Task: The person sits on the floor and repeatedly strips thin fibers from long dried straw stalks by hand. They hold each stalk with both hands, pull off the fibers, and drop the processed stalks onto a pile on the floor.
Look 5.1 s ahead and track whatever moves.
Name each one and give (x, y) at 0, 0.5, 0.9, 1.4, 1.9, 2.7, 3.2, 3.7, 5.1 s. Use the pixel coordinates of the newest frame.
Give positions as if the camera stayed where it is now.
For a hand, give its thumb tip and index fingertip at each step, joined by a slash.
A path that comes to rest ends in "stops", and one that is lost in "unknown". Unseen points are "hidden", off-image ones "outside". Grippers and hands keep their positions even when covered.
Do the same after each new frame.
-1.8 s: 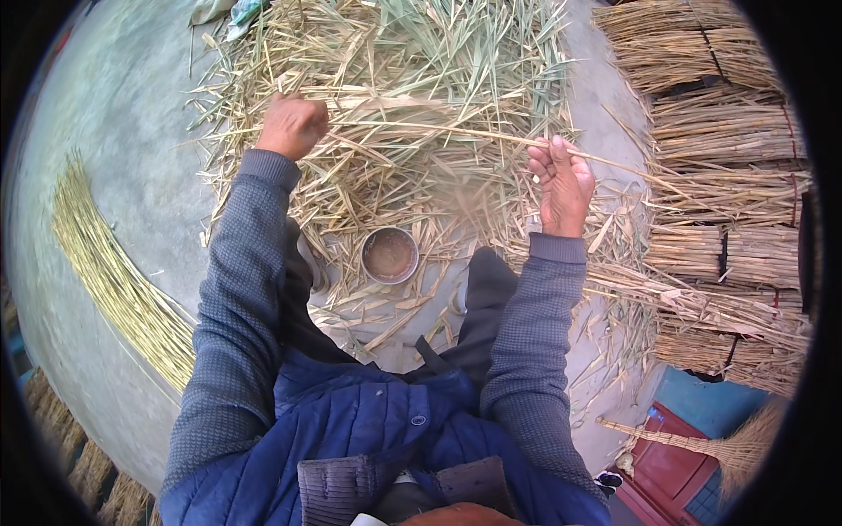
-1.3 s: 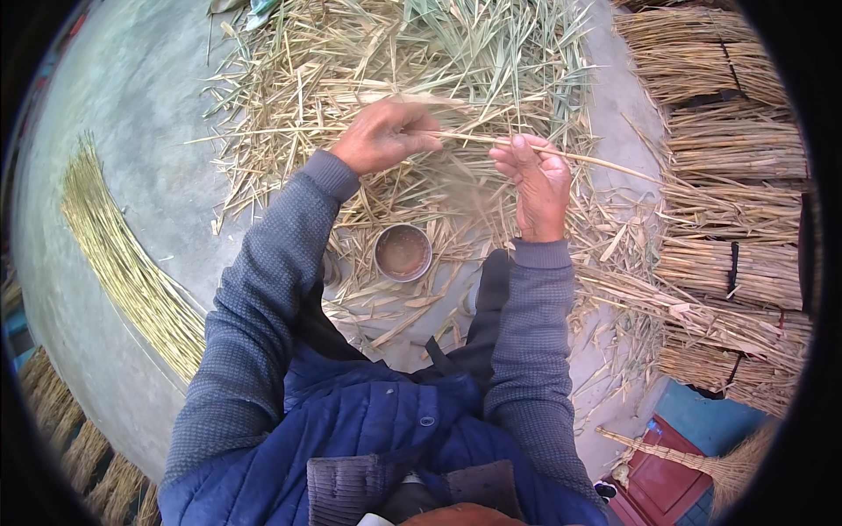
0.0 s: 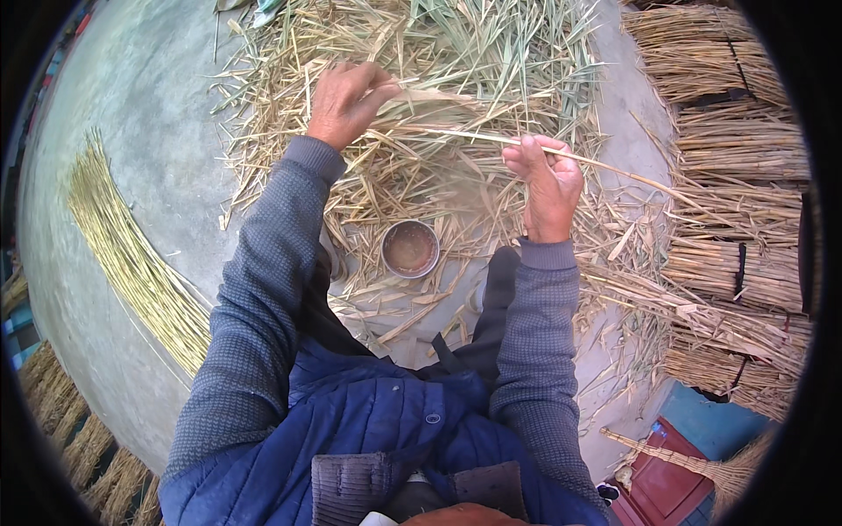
long dried straw stalk: (484, 137) (488, 135) (487, 130) (464, 126) (471, 132) (436, 122) (438, 130) (429, 127) (154, 306)
left hand: (400, 90)/(387, 82) (433, 107)/(429, 109) (401, 129)/(387, 123) (445, 132)/(439, 122) (432, 99)/(429, 100) (404, 124)/(393, 111) (426, 97)/(422, 98) (420, 135)/(410, 127) (163, 306)/(164, 310)
right hand: (530, 139)/(532, 139) (523, 130)/(523, 135) (551, 132)/(546, 133) (524, 130)/(519, 130) (525, 131)/(519, 136) (551, 138)/(543, 136) (519, 136)/(519, 137) (530, 137)/(533, 135) (566, 142)/(579, 136)

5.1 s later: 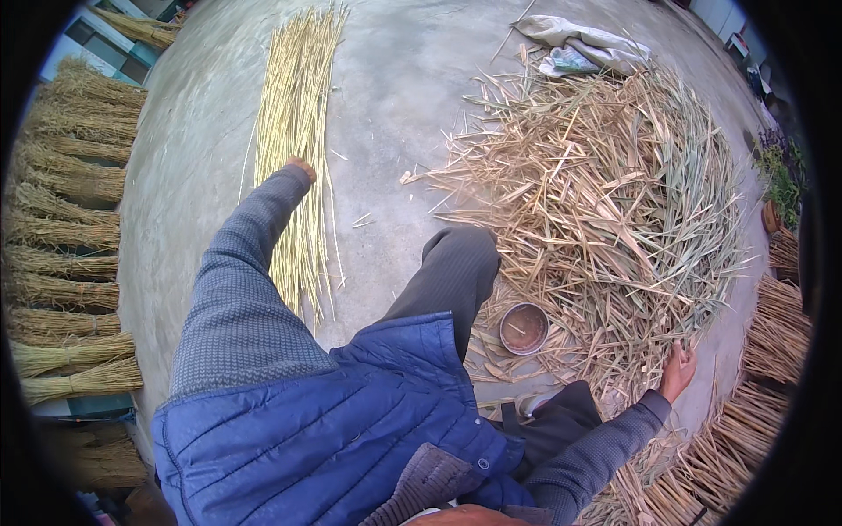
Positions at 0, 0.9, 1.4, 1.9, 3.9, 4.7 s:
long dried straw stalk: hidden hidden hidden (627, 506) (660, 287) (650, 277)
left hand: (308, 179)/(303, 183) (356, 241)/(354, 234) (348, 232)/(344, 229) (357, 238)/(352, 230) (640, 249)/(636, 245) (610, 237)/(608, 228)
right hand: (678, 342)/(685, 345) (596, 473)/(597, 473) (627, 480)/(622, 480) (626, 499)/(623, 494) (687, 307)/(672, 312) (695, 323)/(682, 328)

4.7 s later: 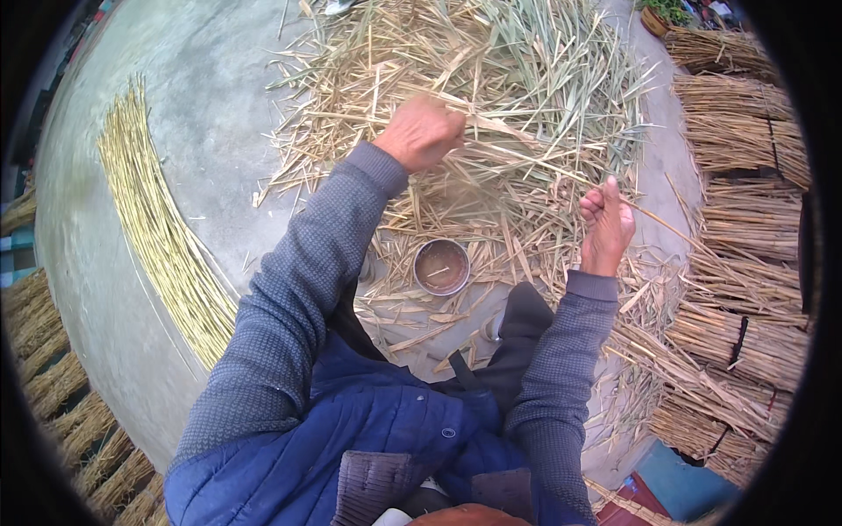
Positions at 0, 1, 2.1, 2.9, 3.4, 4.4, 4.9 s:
long dried straw stalk: (526, 158) (537, 167) (557, 166) (538, 180) (536, 169) (531, 160) (516, 166)
left hand: (452, 142)/(445, 134) (521, 171)/(514, 158) (454, 140)/(443, 129) (514, 187)/(507, 181) (514, 154)/(509, 154) (481, 143)/(474, 137) (520, 173)/(513, 165)
right hand: (614, 178)/(603, 190) (580, 172)/(573, 169) (626, 191)/(619, 191) (594, 186)/(589, 181) (592, 190)/(586, 185) (634, 203)/(628, 201) (602, 190)/(599, 186)

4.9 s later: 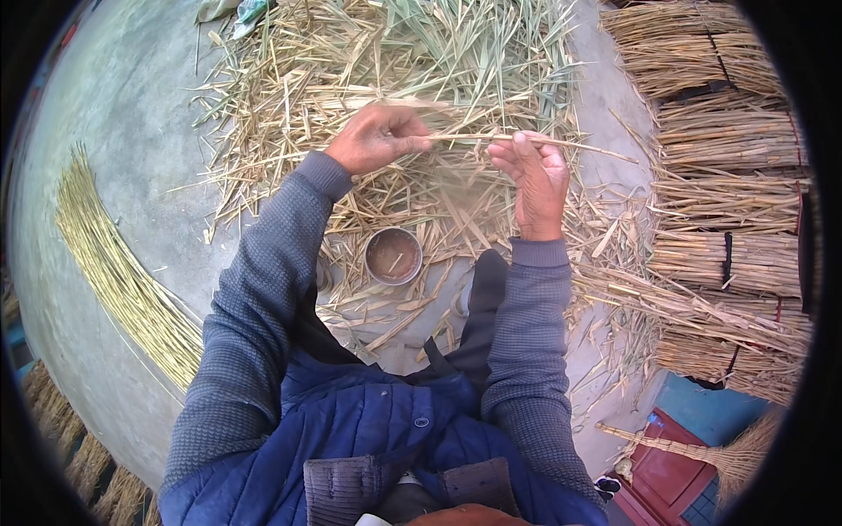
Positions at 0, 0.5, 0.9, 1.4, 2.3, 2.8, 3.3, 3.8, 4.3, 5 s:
long dried straw stalk: (421, 138) (414, 149) (423, 144) (424, 142) (333, 161) (271, 169) (174, 195) (154, 351) hidden hidden
left hand: (427, 143)/(420, 137) (433, 129)/(429, 128) (376, 97)/(359, 88) (429, 145)/(425, 146) (449, 148)/(444, 143) (415, 149)/(412, 141) (326, 213)/(322, 205) (181, 374)/(182, 375) (238, 346)/(233, 339) (226, 342)/(219, 338)
right hand: (521, 137)/(519, 134) (501, 141)/(504, 138) (539, 146)/(541, 142) (530, 147)/(533, 141) (499, 149)/(503, 139) (465, 159)/(467, 162) (513, 156)/(522, 146) (564, 245)/(553, 241) (468, 319)/(477, 313) (615, 274)/(612, 279)

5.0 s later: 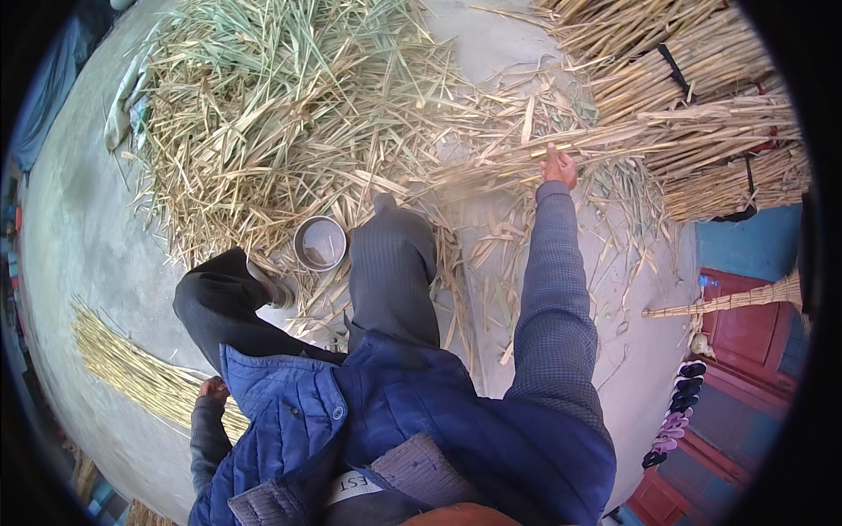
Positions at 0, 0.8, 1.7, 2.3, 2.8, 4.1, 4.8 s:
long leafy straw stalk: (579, 142) (474, 53) (285, 65) (283, 90) (292, 92) (361, 66) (328, 85)
left hand: (231, 384)/(226, 383) (261, 385)/(257, 383) (198, 157)/(185, 139) (158, 149)/(161, 150) (218, 155)/(206, 136) (181, 97)/(185, 94) (234, 154)/(230, 145)
right hand: (550, 146)/(556, 153) (511, 35)/(506, 33) (365, 9)/(372, 9) (431, 13)/(438, 20) (429, 7)/(438, 20) (393, 36)/(403, 36) (437, 13)/(446, 18)

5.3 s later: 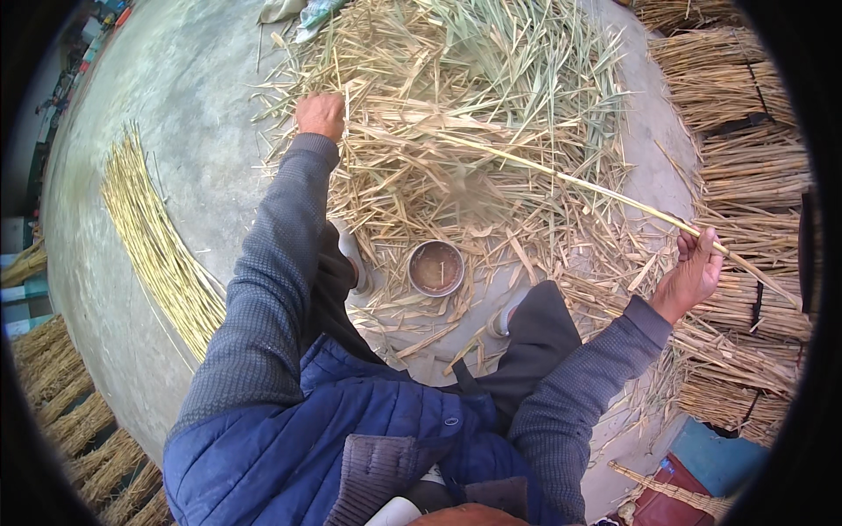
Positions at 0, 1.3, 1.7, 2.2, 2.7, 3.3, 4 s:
long leafy straw stalk: (592, 187) (560, 160) (556, 162) (547, 160) (556, 168) (543, 166) (542, 158)
left hand: (339, 112)/(337, 109) (476, 151)/(472, 136) (471, 151)/(467, 142) (472, 149)/(467, 142) (407, 114)/(391, 92) (452, 131)/(447, 129) (467, 151)/(466, 135)
right hand: (711, 231)/(705, 231) (610, 158)/(596, 168) (598, 160)/(587, 167) (545, 156)/(545, 155) (587, 171)/(587, 170) (586, 177)/(591, 170) (591, 163)/(585, 169)

